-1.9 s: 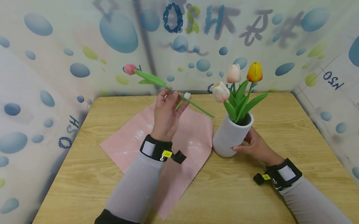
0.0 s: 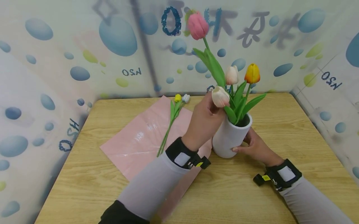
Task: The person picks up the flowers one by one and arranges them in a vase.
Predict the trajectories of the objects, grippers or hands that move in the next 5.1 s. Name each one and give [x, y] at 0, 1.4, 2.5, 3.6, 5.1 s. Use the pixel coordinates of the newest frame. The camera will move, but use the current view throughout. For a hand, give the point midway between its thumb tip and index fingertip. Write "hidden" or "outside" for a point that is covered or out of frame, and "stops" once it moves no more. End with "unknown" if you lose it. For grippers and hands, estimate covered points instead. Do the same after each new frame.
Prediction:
pink tulip: [217, 72] [229, 94] stops
left hand: [223, 102] [223, 108] [178, 102] [164, 113] [167, 124]

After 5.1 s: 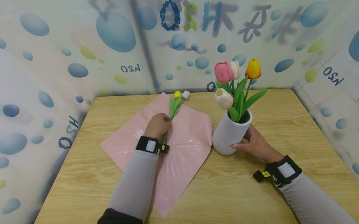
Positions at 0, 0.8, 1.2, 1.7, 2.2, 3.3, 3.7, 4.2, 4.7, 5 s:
yellow tulip: [171, 117] [171, 116] [169, 110] [165, 101] [166, 93] [170, 90] [171, 90] [181, 86] [182, 82] [184, 73]
left hand: [167, 121] [165, 121] [164, 117] [162, 109] [165, 103] [169, 96] [172, 94] [177, 88] [184, 86] [193, 83]

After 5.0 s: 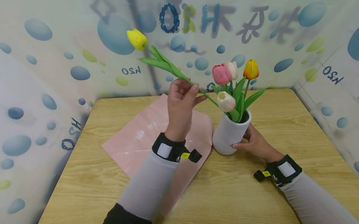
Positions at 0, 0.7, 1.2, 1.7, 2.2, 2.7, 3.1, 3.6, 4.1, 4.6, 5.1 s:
yellow tulip: [178, 74] [213, 74] [235, 80] [244, 84] [232, 95] [226, 93] [237, 100] stops
left hand: [192, 84] [220, 94] [231, 102] [228, 106] [224, 107] [219, 101] [223, 107] [223, 112] [195, 103] [167, 101] [166, 113]

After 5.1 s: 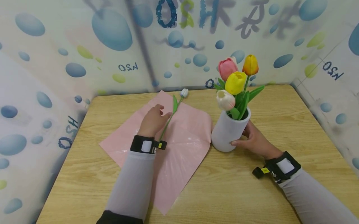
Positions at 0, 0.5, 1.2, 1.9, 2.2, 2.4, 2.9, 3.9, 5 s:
white tulip: [171, 116] [171, 116] [171, 117] [169, 116] [166, 107] [164, 98] [163, 93] [160, 90] [165, 85]
left hand: [164, 111] [167, 117] [166, 119] [165, 116] [162, 108] [161, 102] [165, 100] [161, 92] [165, 83]

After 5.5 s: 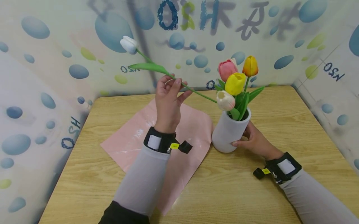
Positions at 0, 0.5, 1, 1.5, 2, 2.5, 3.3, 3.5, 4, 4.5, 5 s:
white tulip: [173, 78] [183, 67] [194, 65] [210, 73] [226, 81] [236, 87] [235, 89] [235, 88] [235, 93] stops
left hand: [175, 78] [186, 69] [197, 69] [213, 81] [225, 92] [229, 102] [224, 100] [224, 98] [226, 103] [228, 108] [225, 110]

